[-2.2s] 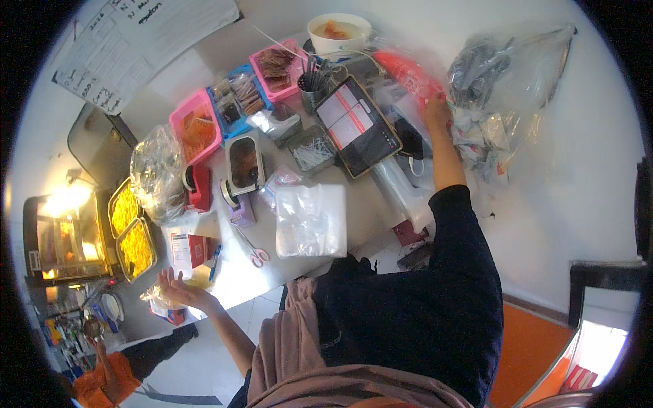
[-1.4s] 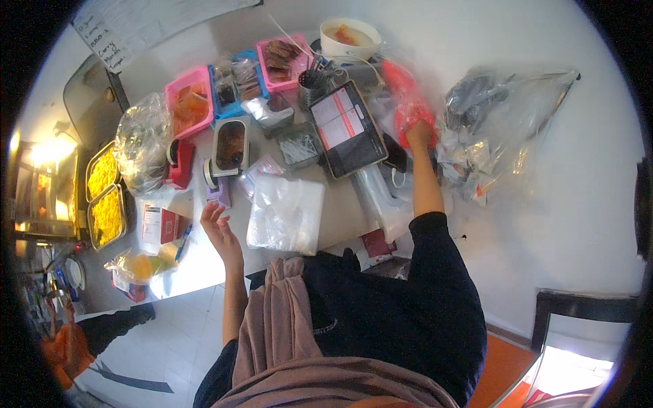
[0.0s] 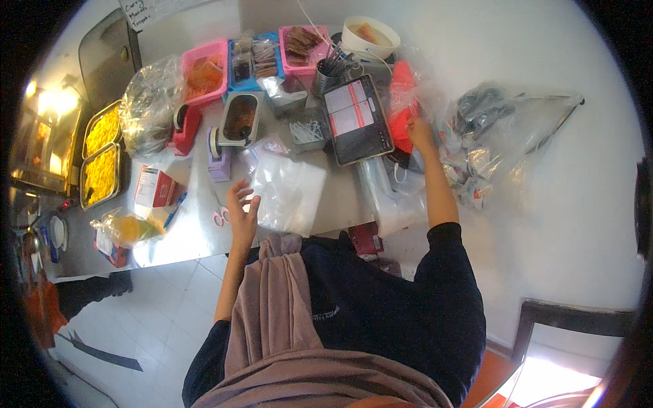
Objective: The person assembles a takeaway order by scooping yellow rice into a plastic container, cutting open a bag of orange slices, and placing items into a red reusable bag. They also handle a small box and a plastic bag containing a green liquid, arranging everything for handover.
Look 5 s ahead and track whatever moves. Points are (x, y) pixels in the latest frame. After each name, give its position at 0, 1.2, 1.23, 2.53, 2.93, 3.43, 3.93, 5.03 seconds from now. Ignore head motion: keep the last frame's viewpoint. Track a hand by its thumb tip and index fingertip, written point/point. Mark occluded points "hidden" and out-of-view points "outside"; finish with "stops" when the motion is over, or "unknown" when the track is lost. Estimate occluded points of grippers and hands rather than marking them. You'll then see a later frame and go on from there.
red reusable bag: (405, 120) (400, 116) (399, 119) (263, 201) (264, 214) (279, 183) (242, 193) (228, 203)
clear plastic pack of red bags: (405, 82) (403, 75) (407, 75) (410, 97) stops
left hand: (260, 196)/(243, 181) (392, 116)/(383, 99) (388, 110)/(380, 97) (213, 191)/(212, 190) (249, 200)/(248, 192) (252, 186)/(253, 193) (217, 202)/(189, 177) (265, 232)/(255, 204)
right hand: (402, 126)/(408, 122) (417, 76)/(412, 74) (425, 81)/(421, 78) (274, 173)/(273, 174) (244, 185)/(251, 191) (271, 177)/(269, 175) (273, 168)/(275, 165) (245, 202)/(248, 160)

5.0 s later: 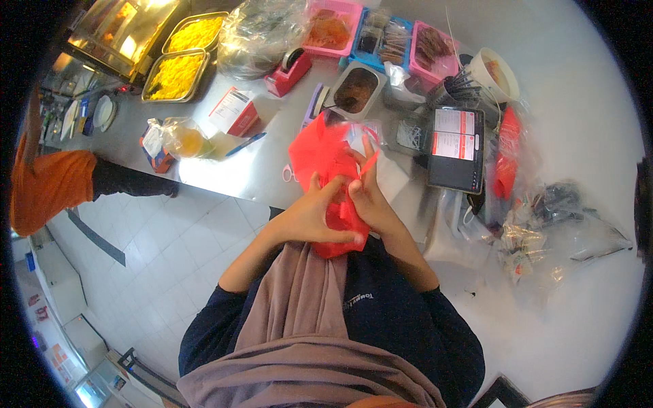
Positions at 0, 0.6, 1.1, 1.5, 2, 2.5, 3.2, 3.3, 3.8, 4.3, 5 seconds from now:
red reusable bag: (326, 173) (330, 169) (259, 189) (228, 167) (161, 164) (217, 178) (248, 195) (255, 210) (265, 182) (284, 201) (286, 208)
red and white takeaway box: (237, 112) (237, 112) (237, 112) (237, 112) (237, 112) (232, 115) (249, 121) (257, 161) (302, 135) (282, 142) (277, 139)
left hand: (354, 221)/(351, 187) (278, 166)/(288, 161) (139, 223)/(134, 206) (148, 218)/(147, 200) (132, 234)/(133, 221) (153, 267)/(149, 246) (172, 177)/(175, 155) (171, 175)/(173, 151) (228, 182)/(209, 186) (273, 180)/(256, 121) (278, 170)/(276, 137)
right hand: (349, 184)/(360, 141) (355, 166)/(359, 157) (341, 166)/(327, 160) (263, 108)/(226, 92) (277, 66)/(269, 66) (253, 119)/(218, 107) (272, 145)/(271, 68) (284, 185)/(265, 112) (309, 158)/(331, 98) (290, 170)/(307, 101) (296, 160)/(293, 77)

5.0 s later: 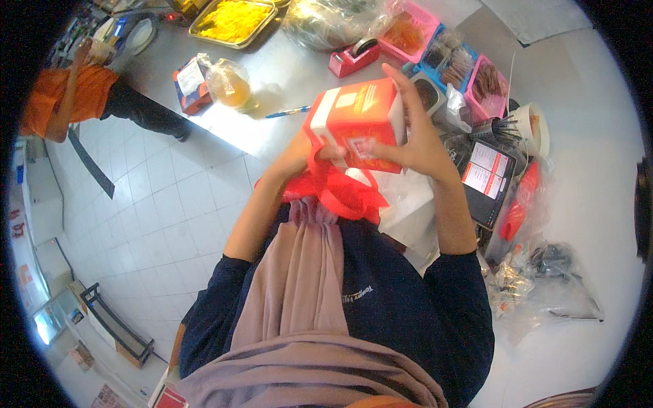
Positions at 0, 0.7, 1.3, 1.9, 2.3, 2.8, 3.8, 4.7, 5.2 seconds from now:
red reusable bag: (332, 192) (332, 132) (336, 155) (372, 165) (296, 157) (267, 157) (311, 142) (319, 141) (290, 142)
red and white takeaway box: (357, 124) (427, 104) (342, 158) (352, 174) (287, 171) (278, 171) (306, 145) stops
black chopsticks: hidden hidden hidden hidden hidden hidden (508, 136) (502, 117) (288, 116)
left hand: (339, 153)/(340, 118) (326, 94)/(363, 52) (310, 147)/(344, 112) (259, 137)/(279, 109) (139, 132)/(162, 127) (133, 165)/(143, 135) (176, 116)/(178, 99) (289, 125)/(281, 75) (268, 106)/(268, 93)
right hand: (372, 152)/(394, 73) (448, 105)/(450, 71) (342, 172)/(349, 133) (335, 178)/(339, 148) (299, 165)/(300, 142) (285, 161)/(283, 149) (510, 142)/(513, 141) (564, 109)/(556, 100) (303, 80)/(308, 80)

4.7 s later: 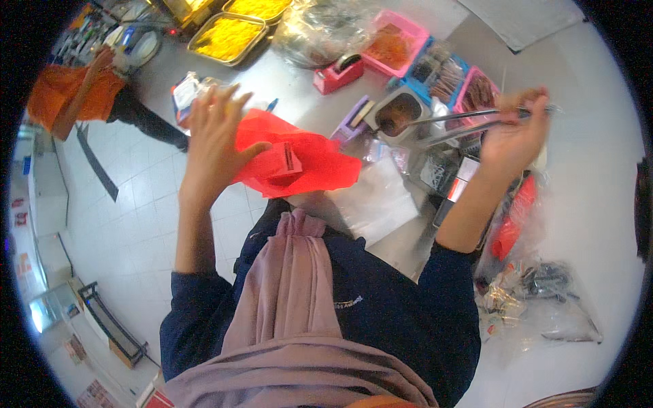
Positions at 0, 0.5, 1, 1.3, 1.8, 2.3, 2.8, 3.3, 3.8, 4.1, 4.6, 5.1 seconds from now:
red reusable bag: (291, 156) (268, 157) (287, 156) (285, 160) (285, 154) (294, 153) (273, 161) (257, 149) (263, 147) (274, 164) (285, 162) (268, 162)
red and white takeaway box: (284, 163) (284, 163) (284, 163) (284, 163) (279, 160) (284, 152) (257, 172) (278, 167) stops
black chopsticks: (474, 122) (257, 132) (299, 114) (258, 134) hidden hidden hidden hidden hidden hidden hidden hidden
black plastic spoon: hidden hidden hidden hidden hidden hidden hidden hidden hidden (573, 315) (511, 225) hidden
left hand: (257, 141)/(247, 95) (243, 123)/(243, 111) (248, 128)/(249, 110) (252, 120)/(253, 108) (220, 120)/(201, 104) (256, 164)/(266, 157) (247, 171)/(248, 162) (250, 146)/(253, 142) (248, 142)/(252, 144) (190, 156)/(200, 153) (284, 174)/(277, 160) (202, 198)/(216, 176)
right hand: (546, 105)/(536, 97) (269, 98)/(275, 98) (323, 91)/(336, 87) (271, 131)/(270, 120) (283, 142)/(283, 133) (269, 150)/(266, 139) (268, 157)/(269, 141) (415, 192)/(414, 176) (549, 290)/(553, 287) (572, 305)/(570, 311) (543, 241)/(555, 233) (255, 157)/(255, 152)

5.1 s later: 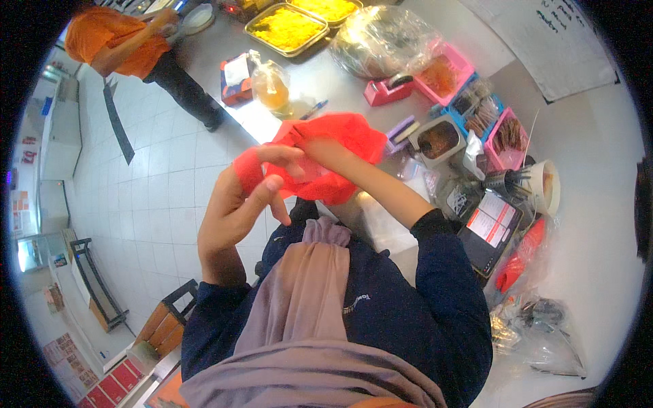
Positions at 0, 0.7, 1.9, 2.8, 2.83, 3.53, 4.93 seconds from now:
red reusable bag: (326, 155) (296, 161) (318, 137) (308, 153) (308, 153) (298, 145) (331, 148)
left hand: (272, 172)/(287, 154) (192, 161)/(191, 167) (263, 84)/(280, 77) (238, 82)/(259, 73) (239, 82)/(259, 73) (213, 83)/(239, 70) (345, 110)/(346, 94)
right hand: (298, 150)/(297, 145) (385, 137)/(366, 105) (304, 136)/(306, 132) (280, 180)/(273, 175) (280, 180)/(274, 174) (300, 178)/(288, 172) (379, 122)/(388, 67)

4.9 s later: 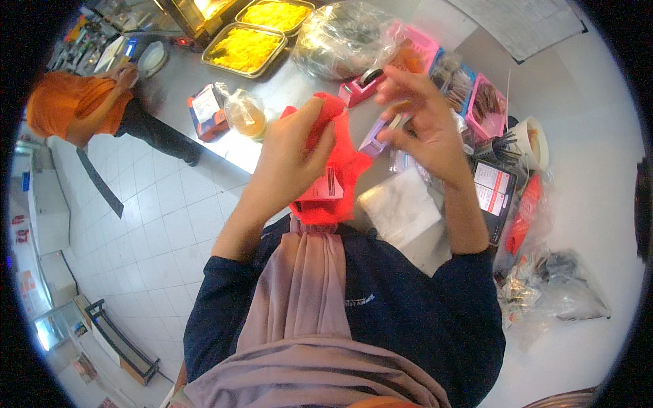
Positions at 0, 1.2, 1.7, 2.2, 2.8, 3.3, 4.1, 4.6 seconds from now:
red reusable bag: (326, 168) (324, 171) (323, 184) (311, 185) (307, 194) (307, 194) (311, 172) (318, 182)
left hand: (337, 135)/(334, 117) (331, 175)/(325, 139) (311, 139)/(329, 148) (229, 142)/(236, 141) (239, 145)/(242, 136) (245, 143)/(249, 139) (337, 184)/(322, 161) (335, 187)/(336, 180)
right hand: (374, 141)/(371, 81) (343, 122)/(327, 140) (325, 167)/(318, 156) (372, 189)/(368, 191) (343, 200)/(348, 223) (356, 203)/(361, 225) (322, 139)/(317, 157) (280, 101)/(267, 102)

